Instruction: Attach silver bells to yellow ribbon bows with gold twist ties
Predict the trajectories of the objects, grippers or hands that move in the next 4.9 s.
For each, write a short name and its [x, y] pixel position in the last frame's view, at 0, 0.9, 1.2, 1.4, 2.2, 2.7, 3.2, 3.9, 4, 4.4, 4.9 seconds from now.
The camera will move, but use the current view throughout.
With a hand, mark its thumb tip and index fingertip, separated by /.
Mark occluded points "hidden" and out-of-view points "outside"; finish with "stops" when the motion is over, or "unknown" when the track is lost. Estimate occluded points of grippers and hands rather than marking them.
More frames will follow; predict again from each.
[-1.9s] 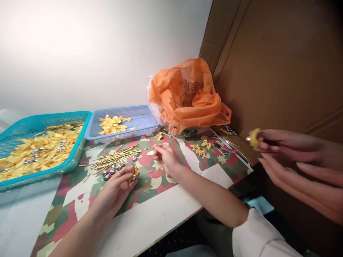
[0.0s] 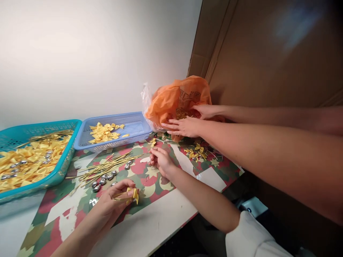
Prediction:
yellow ribbon bow with bell and gold loop: [135, 194] [137, 201] stops

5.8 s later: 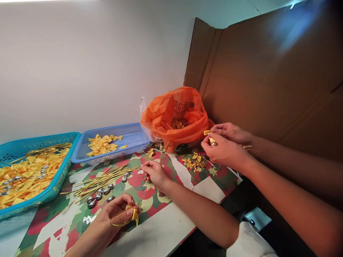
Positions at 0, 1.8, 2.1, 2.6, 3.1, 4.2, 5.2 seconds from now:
yellow ribbon bow with bell and gold loop: [134, 213] [136, 223] [136, 224] [136, 225] [129, 202] [137, 216] [126, 198]
thin gold twist tie: [141, 170] hidden [147, 164] [147, 163] [147, 161] [152, 167] [131, 189]
left hand: [139, 205]/[133, 209] [139, 218]/[135, 218] [140, 216]/[136, 216] [140, 215]/[132, 217] [130, 200]/[126, 196] [139, 210]/[135, 208] [129, 196]/[125, 196]

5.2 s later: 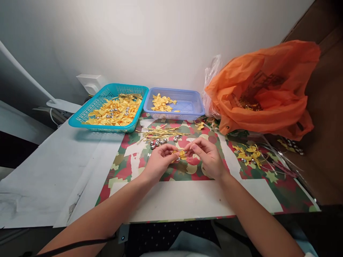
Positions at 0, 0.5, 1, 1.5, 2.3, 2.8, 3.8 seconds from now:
yellow ribbon bow with bell and gold loop: [181, 154] [181, 153] [176, 151] [177, 151] [187, 173] [177, 150] [179, 153]
thin gold twist tie: [188, 149] [187, 153] [182, 151] [184, 150] [207, 130] [184, 160] [185, 160]
left hand: [182, 154]/[178, 152] [182, 151]/[177, 151] [180, 150]/[174, 149] [180, 151]/[176, 148] [189, 168]/[184, 165] [177, 151]/[173, 148] [178, 153]/[180, 150]
right hand: [193, 144]/[189, 150] [195, 147]/[189, 156] [190, 149]/[183, 155] [190, 148]/[184, 153] [209, 126]/[210, 133] [187, 158]/[191, 167] [188, 157]/[194, 165]

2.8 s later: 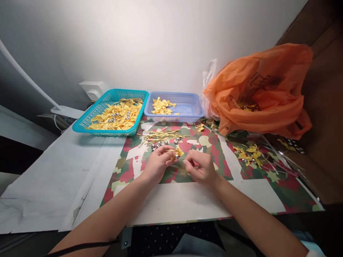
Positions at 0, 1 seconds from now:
left hand: [178, 153]/[173, 150] [179, 155]/[180, 152]

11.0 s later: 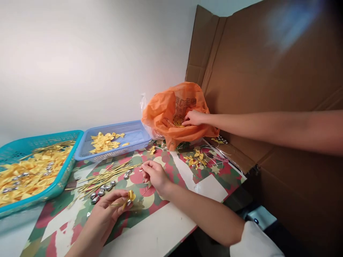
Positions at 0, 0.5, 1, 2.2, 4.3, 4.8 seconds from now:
thin gold twist tie: [144, 178] [144, 183] [145, 186] [144, 186] hidden [145, 187]
left hand: [132, 199]/[126, 196] [128, 199]/[123, 193] [126, 198]/[121, 190] [122, 197]/[119, 190] [127, 196]/[123, 190] [125, 197]/[122, 191]

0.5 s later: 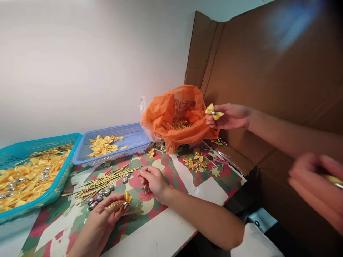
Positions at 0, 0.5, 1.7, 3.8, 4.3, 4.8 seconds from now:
thin gold twist tie: [143, 187] [145, 190] [144, 190] hidden [144, 191] [150, 163]

